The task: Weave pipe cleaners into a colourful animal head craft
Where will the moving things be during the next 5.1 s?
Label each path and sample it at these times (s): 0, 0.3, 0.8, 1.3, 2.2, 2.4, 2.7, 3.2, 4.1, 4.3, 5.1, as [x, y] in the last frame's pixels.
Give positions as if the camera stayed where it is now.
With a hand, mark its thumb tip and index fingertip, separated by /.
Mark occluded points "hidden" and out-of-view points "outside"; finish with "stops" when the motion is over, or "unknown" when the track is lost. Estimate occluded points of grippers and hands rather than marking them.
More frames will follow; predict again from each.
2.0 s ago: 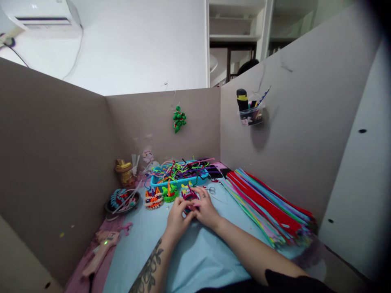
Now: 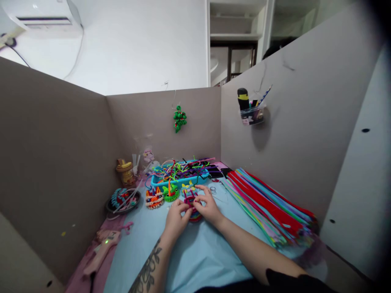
left hand: [191, 209]/[192, 211] [188, 207]/[189, 210] [187, 207]/[189, 208] [187, 208]/[189, 207] [183, 209]/[187, 207] [185, 209]/[187, 208] [184, 207]/[185, 205] [186, 205]/[185, 205] [190, 210]/[191, 208] stops
right hand: [196, 202]/[195, 206] [198, 195]/[195, 197] [193, 202]/[192, 203] [192, 205]/[192, 206] [191, 207]/[192, 209] [190, 207]/[191, 210] [191, 208]/[189, 211] [193, 203]/[192, 205] [192, 207]/[190, 210] [192, 204]/[191, 208] [196, 199]/[193, 202]

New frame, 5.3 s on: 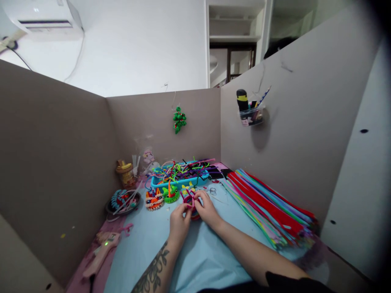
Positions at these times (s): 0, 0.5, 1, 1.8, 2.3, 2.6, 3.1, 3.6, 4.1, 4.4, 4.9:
left hand: [191, 208]/[194, 209] [190, 209]/[193, 209] [187, 205]/[187, 213] [194, 207]/[186, 207] [188, 207]/[189, 204] [187, 208]/[190, 203] [189, 210]/[191, 210] [188, 206]/[188, 207] [189, 208]/[191, 210] [191, 210]/[191, 209] [186, 211]/[188, 214]
right hand: [197, 201]/[195, 200] [196, 203]/[193, 201] [193, 211]/[190, 214] [194, 206]/[193, 209] [193, 207]/[191, 207] [193, 207]/[194, 209] stops

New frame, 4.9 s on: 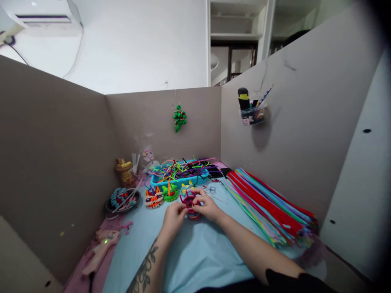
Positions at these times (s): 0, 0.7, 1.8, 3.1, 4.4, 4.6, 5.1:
multicoloured woven pipe cleaner basket: [192, 207] [192, 205] [194, 209] [193, 206] [190, 203] [191, 200] [191, 198]
left hand: [186, 209]/[188, 213] [188, 211]/[191, 214] [186, 207]/[188, 209] [186, 206]/[188, 206] [189, 207]/[189, 208] [190, 205]/[186, 206] [190, 205]/[185, 205]

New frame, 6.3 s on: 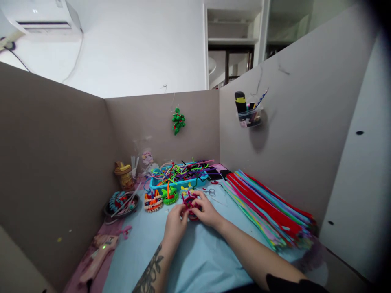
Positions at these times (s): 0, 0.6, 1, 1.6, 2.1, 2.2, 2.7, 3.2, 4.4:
multicoloured woven pipe cleaner basket: [191, 207] [192, 210] [193, 208] [194, 211] [194, 212] [193, 211] [193, 212] [193, 209] [197, 186]
left hand: [188, 211]/[190, 209] [185, 211]/[188, 213] [190, 211]/[193, 212] [189, 212]/[192, 215] [188, 212]/[190, 215] [188, 213]/[191, 215] [186, 210]/[188, 214] [185, 208]/[188, 207] [151, 195]/[150, 198]
right hand: [194, 209]/[192, 210] [193, 208]/[192, 207] [192, 207]/[191, 207] [191, 205]/[191, 205] [193, 198]/[191, 199] [192, 202]/[192, 202] [196, 196]/[193, 195] [194, 212]/[190, 201] [202, 194]/[199, 192]

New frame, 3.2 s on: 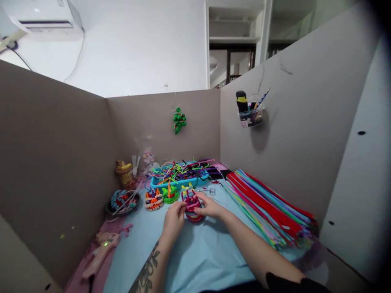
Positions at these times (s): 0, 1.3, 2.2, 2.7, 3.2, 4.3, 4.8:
multicoloured woven pipe cleaner basket: [194, 208] [198, 185] [185, 209] [191, 206] [191, 207] [186, 198] [186, 199]
orange and white pipe cleaner animal head: [154, 200] [157, 201] [185, 197] [188, 196] [188, 198] [184, 192] [189, 192]
left hand: [185, 207]/[189, 206] [152, 194]/[151, 197] [173, 184]/[174, 185] [177, 188]/[179, 186] [178, 190]/[182, 186] [188, 204]/[177, 187] [178, 194]/[175, 191]
right hand: [194, 211]/[190, 200] [202, 193]/[200, 191] [197, 205]/[188, 199] [190, 215]/[190, 193] [190, 214]/[187, 203] [189, 202]/[194, 181] [196, 195]/[198, 191]

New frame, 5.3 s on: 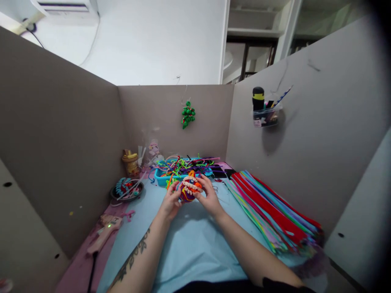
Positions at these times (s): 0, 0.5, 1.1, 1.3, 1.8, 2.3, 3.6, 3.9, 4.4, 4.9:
orange and white pipe cleaner animal head: [191, 186] [191, 186] [189, 189] [189, 190] [190, 197] [189, 198] [183, 184] [182, 185] [185, 186] [185, 186]
right hand: [195, 193]/[196, 179] [195, 196]/[196, 180] [197, 193]/[206, 173] [195, 196]/[199, 180] [193, 204]/[196, 184] [192, 205]/[195, 187] [189, 183]/[188, 167] [188, 187]/[188, 166] [186, 193]/[185, 176] [187, 193]/[186, 180]

